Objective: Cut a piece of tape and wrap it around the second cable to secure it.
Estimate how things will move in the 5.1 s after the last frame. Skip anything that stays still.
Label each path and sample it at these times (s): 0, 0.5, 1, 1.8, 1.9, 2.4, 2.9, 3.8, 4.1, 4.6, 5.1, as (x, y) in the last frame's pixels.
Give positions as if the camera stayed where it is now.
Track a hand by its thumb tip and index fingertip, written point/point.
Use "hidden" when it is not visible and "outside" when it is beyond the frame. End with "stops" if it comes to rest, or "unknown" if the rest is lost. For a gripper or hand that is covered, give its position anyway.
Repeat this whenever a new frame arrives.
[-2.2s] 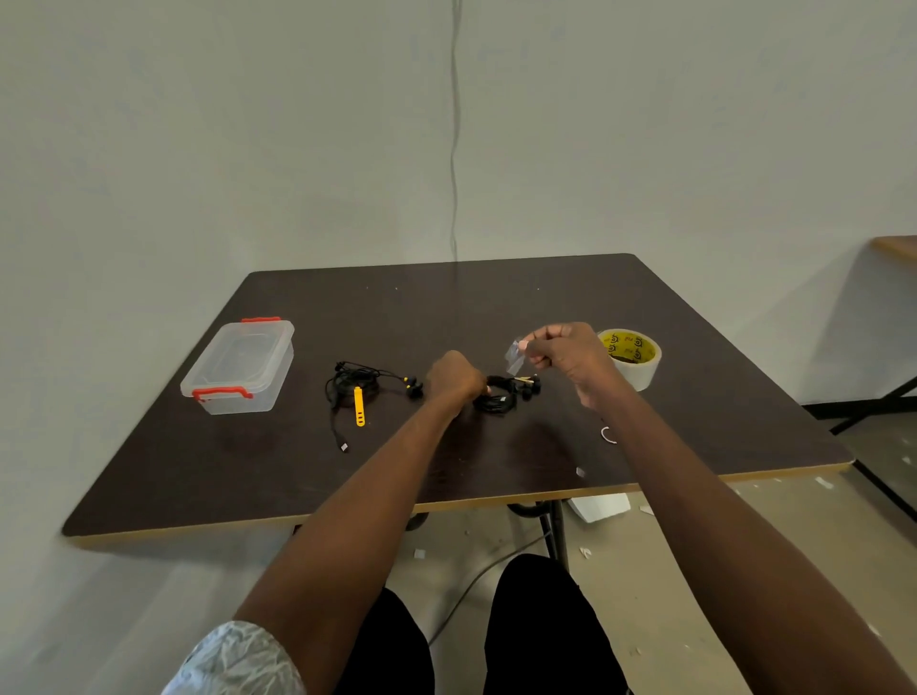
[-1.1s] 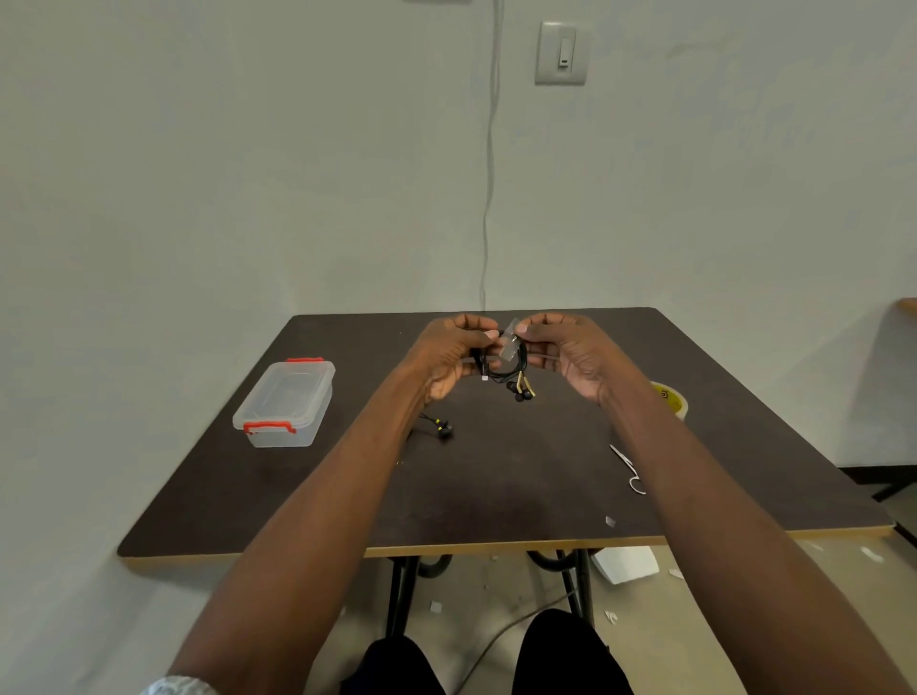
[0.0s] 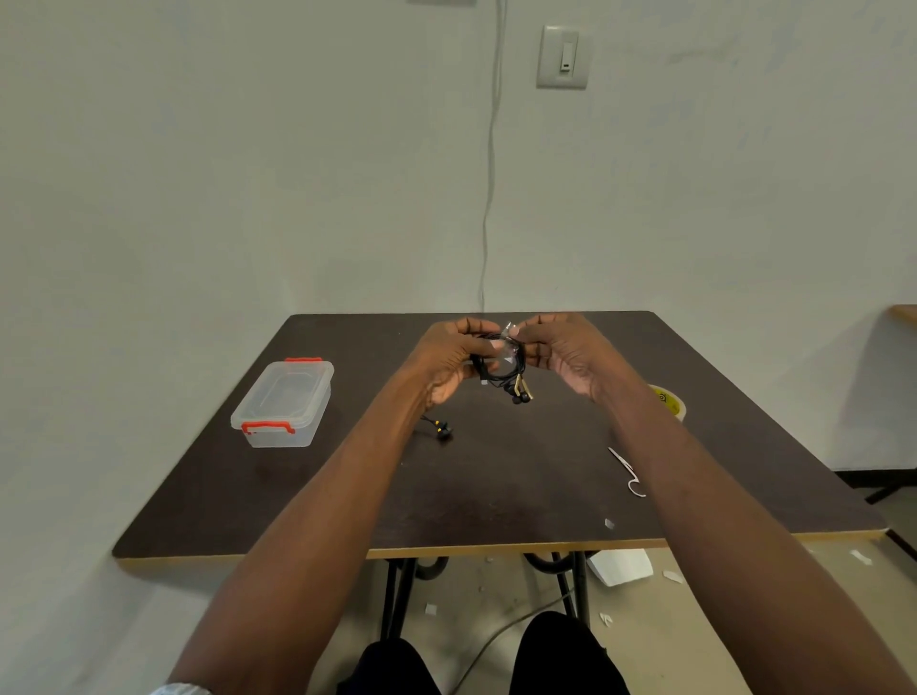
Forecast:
coiled black cable with gold accents: (500, 364) (503, 361) (512, 366) (524, 351) (522, 350) (529, 354) (518, 358) (516, 370) (510, 380) (502, 381) (522, 408)
piece of clear tape: (507, 340) (508, 336) (515, 336) (514, 334) (513, 331) (515, 333) (517, 334) (508, 341) (503, 352) (496, 356) (512, 395)
left hand: (503, 351)/(499, 335) (500, 343)/(502, 324) (506, 340)/(493, 320) (508, 351)/(504, 339) (506, 344)/(502, 339) (514, 349)/(515, 328) (506, 345)/(499, 338) (500, 343)/(497, 344) (496, 353)/(494, 353) (489, 359)/(483, 364) (502, 399)/(498, 401)
right hand: (510, 340)/(510, 337) (509, 331)/(518, 325) (518, 323)/(520, 320) (518, 332)/(519, 331) (519, 333)/(520, 332) (540, 338)/(526, 322) (515, 342)/(525, 310) (513, 341)/(506, 350) (510, 356)/(503, 359) (504, 363)/(503, 364) (526, 392)/(522, 398)

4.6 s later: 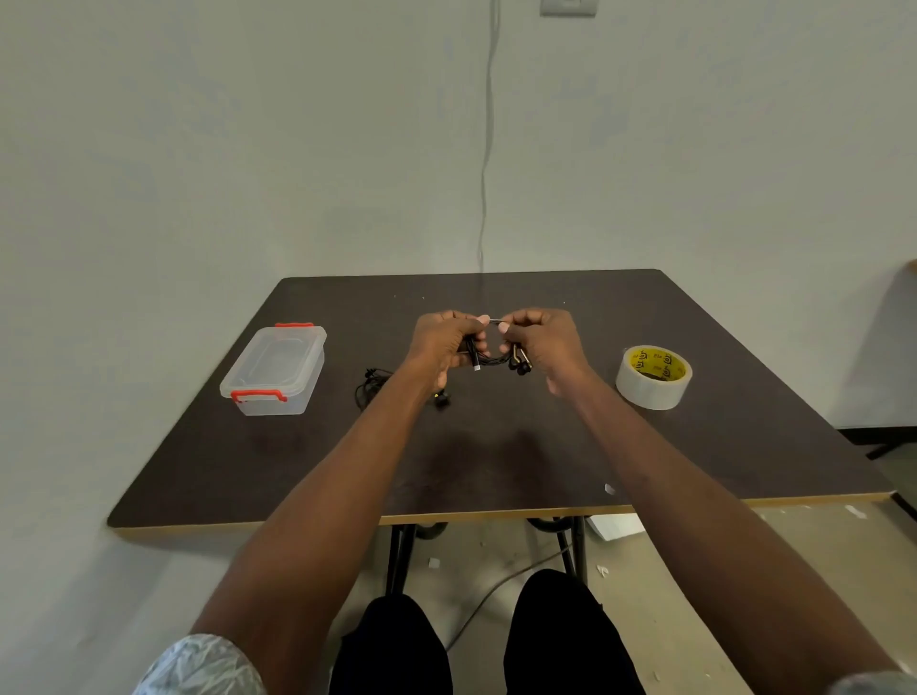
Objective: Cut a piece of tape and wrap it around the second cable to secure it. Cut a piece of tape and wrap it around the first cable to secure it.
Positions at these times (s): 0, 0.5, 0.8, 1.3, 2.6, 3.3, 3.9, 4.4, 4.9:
coiled black cable with gold accents: (496, 350) (520, 377) (524, 374) (561, 406) (561, 406) (561, 406) (561, 406) hidden hidden
piece of clear tape: (494, 321) (511, 362) (514, 370) hidden hidden hidden hidden hidden hidden
tape roll with yellow core: (653, 375) (653, 375) (653, 375) (653, 375) (577, 350) (578, 361) (598, 360) (611, 371) (630, 385)
left hand: (487, 325)/(481, 329) (501, 366)/(497, 367) (501, 366)/(494, 373) (563, 339)/(562, 356) (541, 357)/(539, 350) (536, 368)/(535, 371) (547, 368)/(554, 370) (558, 377)/(567, 378) (579, 380)/(583, 385)
right hand: (503, 328)/(502, 329) (526, 358)/(522, 364) (524, 361)/(531, 371) (678, 340)/(698, 372) (596, 359)/(608, 338) (599, 364)/(610, 342) (619, 364)/(628, 346) (634, 374)/(634, 361) (627, 436)/(670, 446)

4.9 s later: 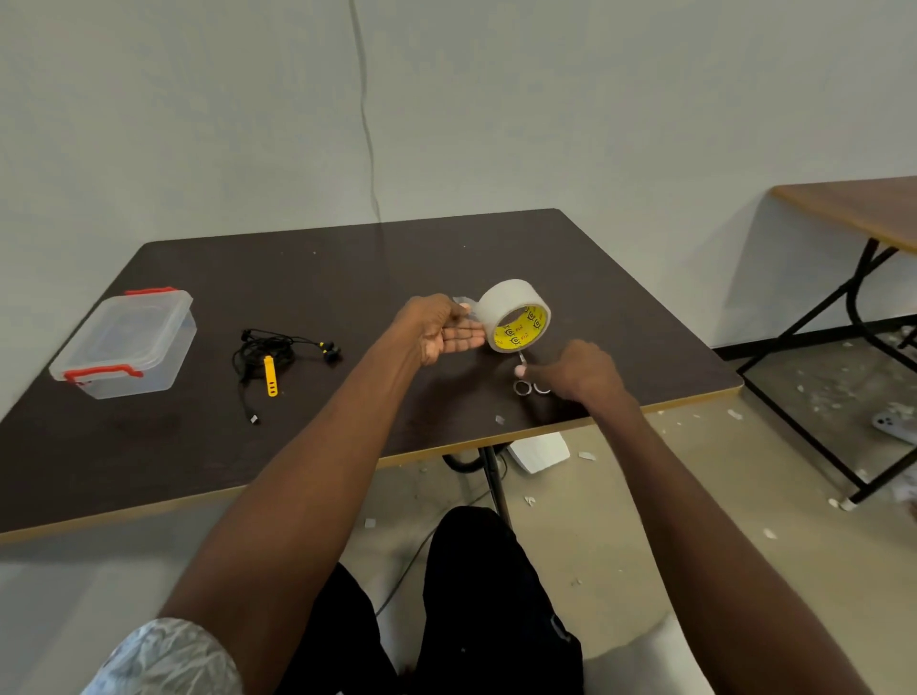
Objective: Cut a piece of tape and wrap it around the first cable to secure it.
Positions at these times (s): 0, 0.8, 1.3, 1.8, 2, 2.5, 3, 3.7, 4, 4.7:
tape roll with yellow core: (513, 315) (511, 317) (512, 306) (514, 317) (513, 319) (518, 321) (522, 322) (524, 323) (523, 324) (533, 327)
small metal scissors: (527, 378) (548, 312) (500, 315) (477, 342) (477, 345) (478, 331) (482, 324) (482, 330) (483, 331) (490, 329)
right hand: (518, 368)/(559, 372) (528, 316)/(533, 346) (527, 323)/(489, 327) (472, 352)/(462, 367) (475, 368)/(462, 379) (478, 346)/(462, 374) (477, 344)/(464, 368) (477, 353)/(468, 372) (480, 355)/(471, 372) (490, 327)/(472, 376)

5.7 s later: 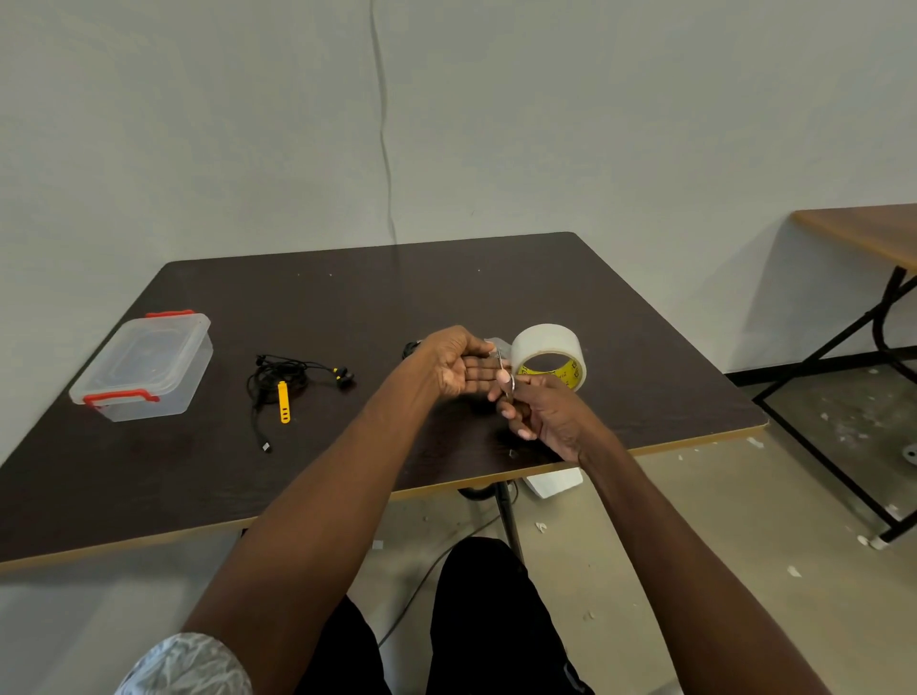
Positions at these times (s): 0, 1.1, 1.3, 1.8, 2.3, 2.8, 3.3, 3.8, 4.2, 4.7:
small metal scissors: (507, 378) (513, 385) (512, 386) (512, 383) (515, 381) (511, 389) (520, 386) stops
right hand: (499, 376)/(491, 400) (508, 366)/(505, 408) (506, 368)/(504, 406) (507, 370)/(505, 401) (503, 376)/(505, 397) (506, 370)/(503, 416) (512, 365)/(511, 402) (524, 378)/(526, 405) (518, 376)/(517, 406) (517, 368)/(515, 396)

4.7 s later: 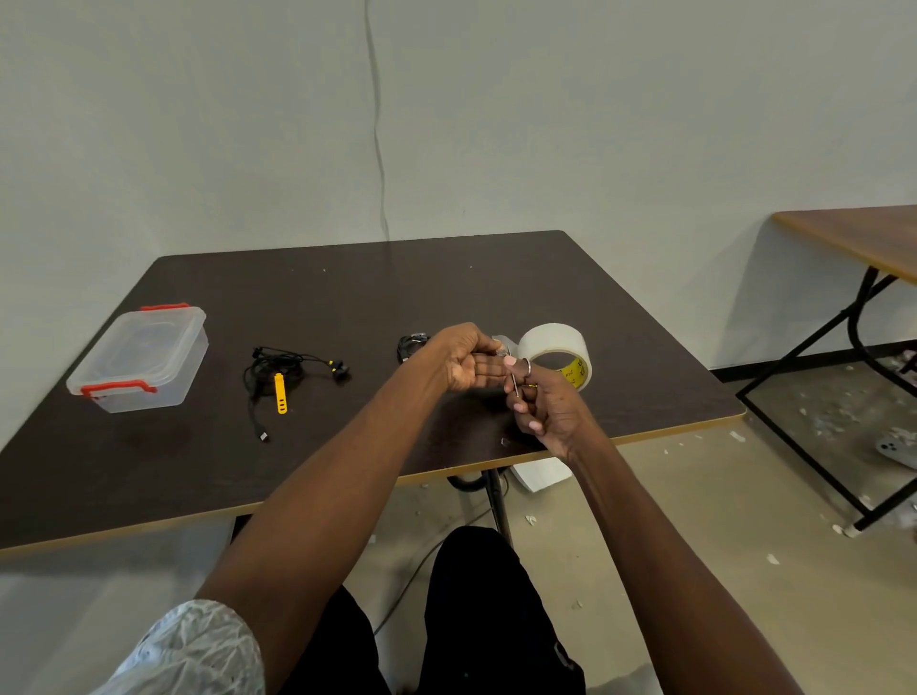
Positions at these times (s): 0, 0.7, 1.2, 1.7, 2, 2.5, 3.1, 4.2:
right hand: (509, 359)/(507, 387) (508, 354)/(506, 384) (506, 364)/(505, 384) (514, 354)/(508, 389) (515, 357)/(510, 389) (522, 357)/(515, 383) (518, 358)/(513, 386) (513, 339)/(506, 374)

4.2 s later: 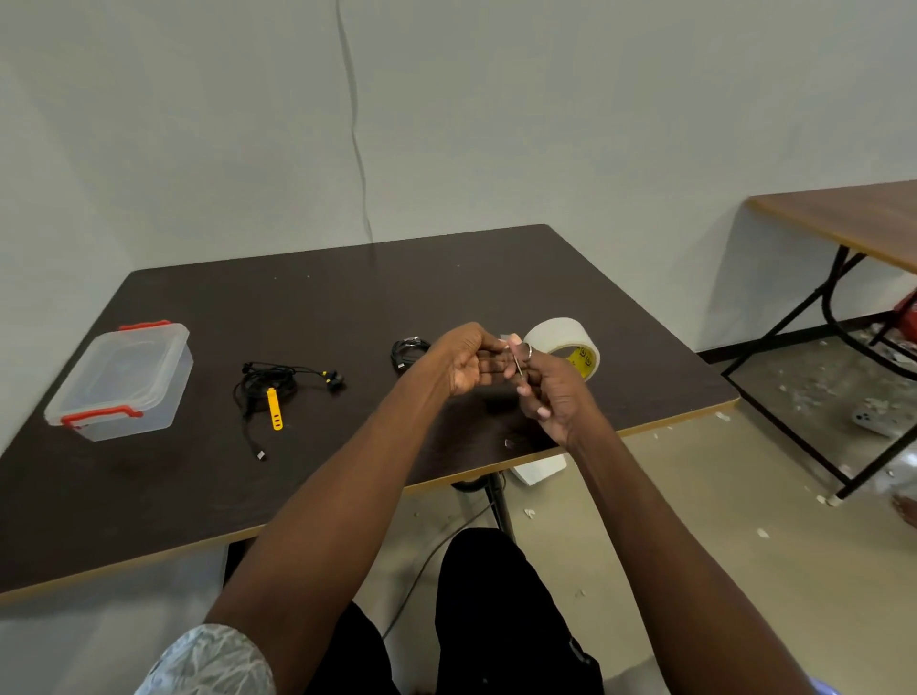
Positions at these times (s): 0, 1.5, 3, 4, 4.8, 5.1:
tape roll with yellow core: (565, 350) (561, 353) (524, 350) stops
small metal scissors: (519, 358) (495, 413) (465, 420) stops
piece of clear tape: hidden (486, 330) (451, 306) (366, 327) (311, 325) (294, 329)
left hand: (502, 353)/(513, 349) (494, 338)/(500, 337) (454, 308)/(454, 311) (365, 333)/(364, 341) (312, 327)/(315, 341) (280, 316)/(296, 334)
right hand: (514, 337)/(508, 372) (494, 425)/(508, 407) (548, 337)/(560, 343) (365, 319)/(373, 319) (316, 322)/(317, 325) (305, 327)/(304, 324)

